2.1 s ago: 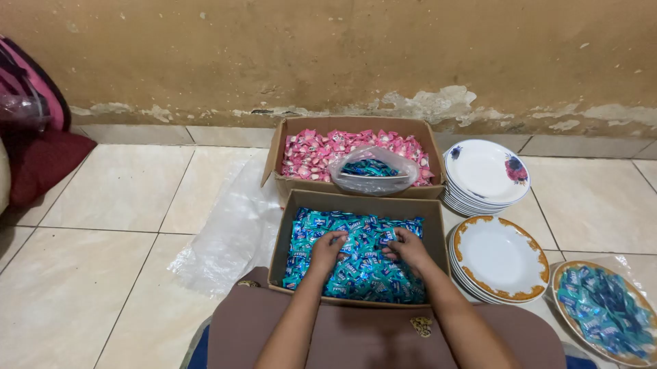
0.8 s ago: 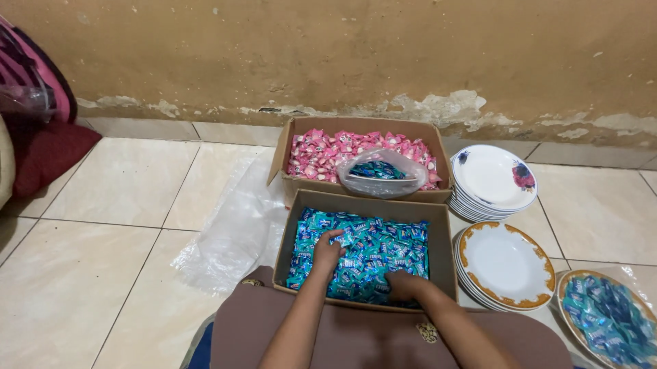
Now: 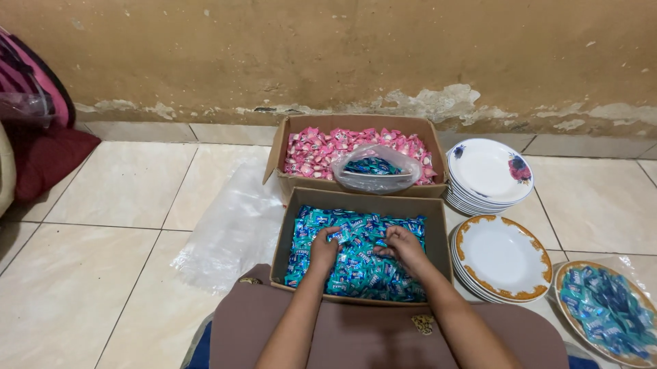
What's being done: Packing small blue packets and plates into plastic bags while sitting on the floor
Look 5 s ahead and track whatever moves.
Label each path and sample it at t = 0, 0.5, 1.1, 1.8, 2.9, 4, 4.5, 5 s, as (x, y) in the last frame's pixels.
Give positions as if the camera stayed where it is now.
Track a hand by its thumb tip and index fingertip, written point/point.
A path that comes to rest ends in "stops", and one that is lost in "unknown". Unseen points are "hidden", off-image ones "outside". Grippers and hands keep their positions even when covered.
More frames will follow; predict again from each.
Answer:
handful of blue candy packets: (337, 236) (359, 193) hidden hidden hidden hidden hidden hidden
handful of blue candy packets: hidden hidden hidden hidden hidden (333, 242) (381, 175) hidden
left hand: (334, 241)/(338, 229) (355, 197)/(354, 183) (353, 253)/(349, 235) (336, 242)/(337, 226) (340, 236)/(338, 227) (330, 235)/(324, 227) (378, 162)/(381, 167) (358, 206)/(361, 197)
right hand: (384, 240)/(385, 236) (385, 237)/(389, 233) (387, 234)/(389, 231) (390, 234)/(394, 230) (408, 198)/(404, 198) (389, 246)/(383, 231) stops

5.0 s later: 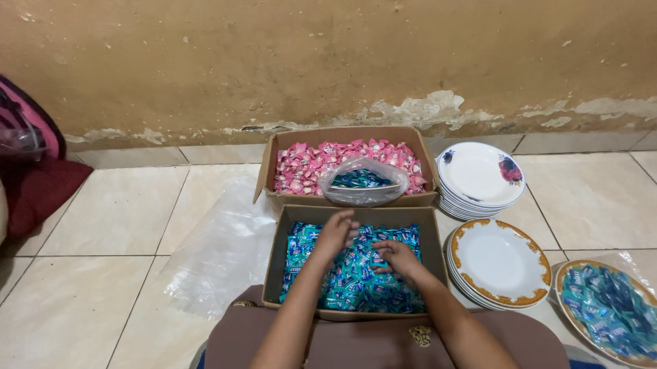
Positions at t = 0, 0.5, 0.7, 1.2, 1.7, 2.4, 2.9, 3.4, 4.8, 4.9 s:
handful of blue candy packets: hidden hidden (384, 254) (381, 252) (381, 183) hidden hidden hidden hidden hidden
left hand: (348, 220)/(351, 211) (354, 281)/(348, 270) (350, 266)/(341, 260) (338, 263)/(336, 253) (338, 264)/(337, 254) (337, 263)/(341, 255) (340, 292)/(346, 282) (341, 266)/(344, 260) (341, 276)/(344, 268) (339, 271)/(342, 263)
right hand: (381, 254)/(373, 244) (382, 252)/(375, 245) (381, 253)/(378, 242) (381, 248)/(379, 237) (389, 180)/(399, 164) (386, 315)/(379, 288) (367, 290)/(362, 281) (371, 276)/(369, 271) (370, 267)/(367, 259) (372, 263)/(369, 255)

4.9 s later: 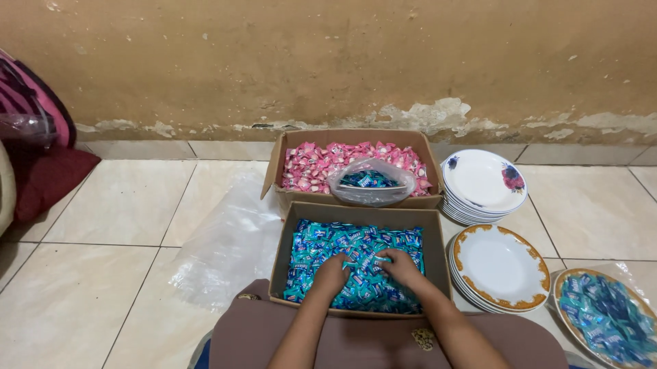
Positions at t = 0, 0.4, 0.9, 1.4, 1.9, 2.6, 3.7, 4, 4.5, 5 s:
handful of blue candy packets: (381, 261) (380, 248) (374, 179) hidden hidden hidden hidden hidden hidden hidden
handful of blue candy packets: hidden hidden hidden hidden (341, 256) (373, 182) hidden hidden hidden hidden
handful of blue candy packets: hidden hidden hidden hidden hidden hidden hidden (380, 268) (387, 209) hidden
left hand: (347, 269)/(349, 261) (346, 261)/(348, 252) (343, 261)/(340, 254) (340, 264)/(338, 246) (342, 263)/(339, 246) (379, 195)/(385, 179) (348, 276)/(353, 276) (351, 262)/(351, 262) (356, 272)/(357, 260) (355, 273)/(358, 262)
right hand: (379, 263)/(375, 255) (383, 245)/(382, 235) (382, 175)/(388, 165) (383, 303)/(373, 289) (381, 263)/(379, 268) (383, 297)/(373, 297) (375, 287)/(373, 276) (375, 271)/(375, 263) (389, 217)/(390, 205) (386, 214)/(381, 208)

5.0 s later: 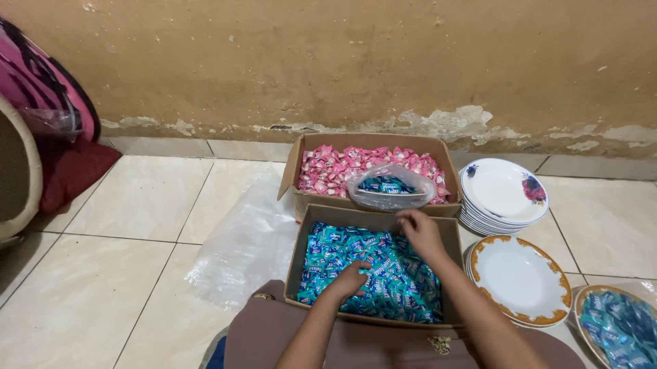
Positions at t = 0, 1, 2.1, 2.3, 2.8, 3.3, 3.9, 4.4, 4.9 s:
clear plastic bag: (390, 190) (390, 190) (387, 183) (390, 184) (389, 202) (389, 215) (389, 220) (390, 222) (404, 220)
left hand: (366, 278)/(370, 267) (366, 275)/(366, 263) (368, 180)/(364, 164) (356, 179)/(355, 164) (352, 206)/(352, 193) (349, 233)/(340, 243) (338, 246)/(347, 237) (358, 194)/(345, 176) (378, 196)/(392, 200)
right hand: (400, 221)/(395, 214) (391, 310)/(387, 298) (408, 179)/(414, 171) (429, 181)/(431, 169) (430, 207)/(431, 205) (437, 231)/(440, 220) (441, 245)/(442, 238) (433, 269)/(446, 274) (416, 283)/(435, 289)

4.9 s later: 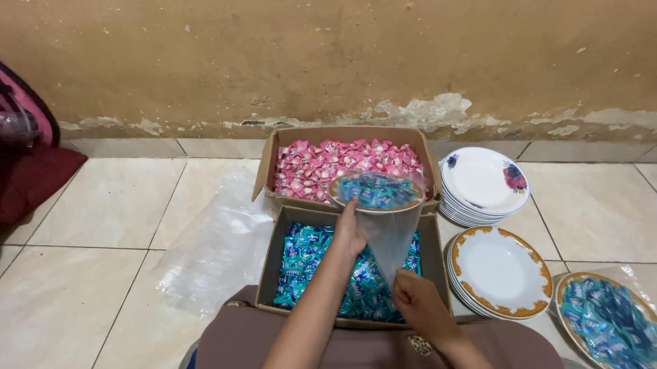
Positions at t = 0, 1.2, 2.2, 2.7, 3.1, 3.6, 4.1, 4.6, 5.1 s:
white plate with gold rim: (376, 193) (453, 245) (595, 310) (615, 318) stops
clear plastic bag: (384, 221) (460, 242) (600, 304) (615, 312) stops
white plate with gold rim: (501, 272) (501, 272) (501, 272) (501, 272) (505, 277) (509, 283) (420, 254) (352, 271) (360, 266)
left hand: (356, 197)/(371, 200) (410, 256)/(415, 249) (574, 297)/(558, 288) (475, 257)/(448, 244) (487, 261)/(457, 256) (491, 269)/(461, 265) (387, 241)/(375, 233) (328, 260)/(316, 258) (234, 270)/(200, 261)
right hand: (394, 292)/(413, 299) (490, 294)/(481, 261) (612, 344)/(647, 359) (560, 314)/(592, 302) (524, 284)/(544, 274) (547, 291)/(555, 270) (461, 241)/(465, 226) (375, 254)/(381, 252) (375, 264)/(378, 243)

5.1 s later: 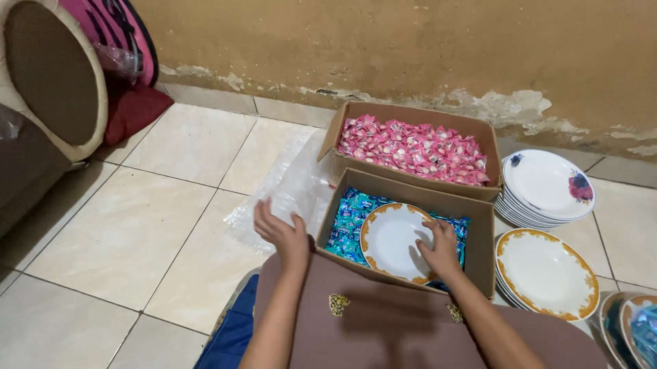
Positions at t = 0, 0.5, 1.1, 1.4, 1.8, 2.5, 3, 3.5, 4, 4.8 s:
white plate with gold rim: (400, 243) (406, 243) (403, 242) (403, 242) (400, 235) (424, 280) (426, 269) (444, 188) (433, 169) (433, 169)
clear plastic bag: (287, 193) (352, 199) (416, 175) (414, 186) (410, 185) (410, 181) (413, 180) (427, 172) (439, 192) (432, 194)
left hand: (293, 216)/(268, 200) (378, 217)/(387, 211) (363, 210)/(353, 190) (362, 206)/(361, 193) (353, 207)/(352, 194) (352, 206)/(351, 191) (356, 207)/(355, 191) (415, 233)/(414, 207) (386, 209)/(391, 191) (374, 198)/(377, 186)
right hand: (417, 242)/(423, 223) (404, 248)/(426, 208) (449, 215)/(471, 192) (439, 233)/(438, 229) (433, 238)/(430, 230) (453, 246)/(455, 217) (456, 242)/(456, 216) (479, 206)/(479, 207) (506, 217)/(502, 213) (492, 204)/(494, 199)

